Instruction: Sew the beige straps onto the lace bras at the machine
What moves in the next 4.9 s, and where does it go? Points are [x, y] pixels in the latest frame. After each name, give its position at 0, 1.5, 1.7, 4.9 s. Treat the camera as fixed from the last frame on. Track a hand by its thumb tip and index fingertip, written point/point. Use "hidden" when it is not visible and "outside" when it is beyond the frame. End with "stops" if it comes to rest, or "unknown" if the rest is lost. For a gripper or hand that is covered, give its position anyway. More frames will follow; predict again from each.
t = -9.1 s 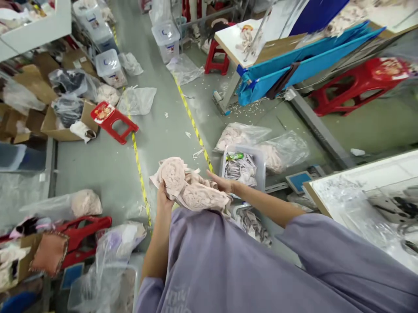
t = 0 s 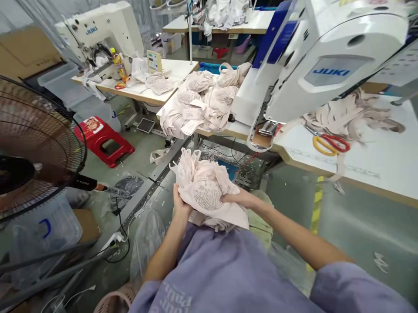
bundle of beige lace bras: [206, 190] [195, 185] [194, 183] [183, 178]
beige lace bra: [159, 156] [159, 156] [159, 156] [150, 150]
left hand: [176, 182]/[187, 178] [197, 185]/[200, 185] [182, 187]/[182, 191] [141, 153]/[142, 147]
right hand: [222, 200]/[215, 188] [191, 178]/[200, 176] [188, 173]/[194, 171] [185, 187]/[185, 169]

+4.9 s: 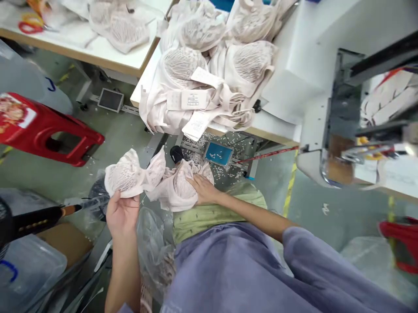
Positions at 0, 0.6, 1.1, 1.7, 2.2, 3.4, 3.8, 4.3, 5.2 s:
bundle of beige lace bras: [182, 185] [197, 174] [198, 169] [198, 169] [198, 169] hidden hidden hidden hidden
bundle of beige lace bras: [180, 74] [180, 74] [180, 74] [183, 60] hidden [205, 193] [205, 192] [219, 196] [334, 201]
beige lace bra: [134, 174] [195, 191] [197, 189] [198, 183] [198, 183] hidden hidden hidden hidden
beige strap: [396, 176] [396, 176] [396, 176] [396, 176] [396, 176] [396, 176] [396, 176] [396, 176] outside
left hand: [120, 190]/[118, 179] [189, 203]/[186, 199] [178, 200]/[177, 210] [185, 29]/[179, 33] unknown
right hand: [191, 207]/[185, 179] [212, 198]/[205, 198] [228, 205]/[225, 210] unknown

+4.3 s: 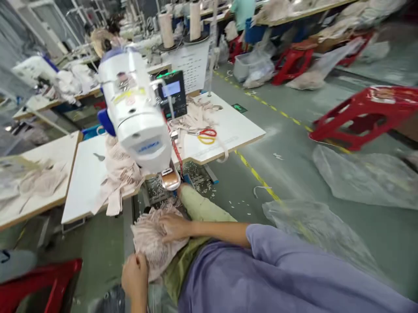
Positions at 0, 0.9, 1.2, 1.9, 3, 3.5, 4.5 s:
bundle of beige lace bras: [155, 237] [162, 205] stops
beige lace bra: hidden [229, 206] [224, 201] [222, 203] [222, 204] [227, 180] [186, 181]
beige strap: [224, 151] [230, 140] [236, 143] [188, 102] [207, 134] [223, 145] [185, 168]
left hand: [144, 243]/[144, 255] [207, 188]/[206, 199] [202, 189]/[200, 202] [197, 193]/[199, 203] [202, 190]/[203, 198] [208, 178]/[214, 173] [176, 178]/[175, 173]
right hand: [161, 238]/[160, 222] [229, 145]/[232, 142] [237, 133]/[238, 137] [182, 107]/[178, 104] [204, 140]/[204, 145] [222, 129]/[216, 137] [182, 158]/[185, 158]

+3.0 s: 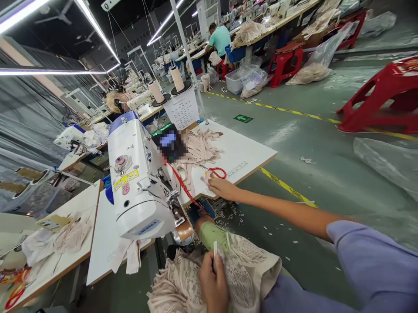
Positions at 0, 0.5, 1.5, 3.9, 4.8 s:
beige lace bra: [248, 271] [241, 243] [198, 245] [199, 258] [194, 246]
beige strap: [209, 177] [226, 193] [194, 225] hidden hidden
left hand: [218, 253]/[224, 260] [218, 244]/[224, 234] [186, 242]/[185, 233] [186, 239]/[189, 232] [179, 245]/[178, 241]
right hand: [207, 185]/[209, 188] [219, 179]/[217, 184] [188, 216]/[191, 214] unknown

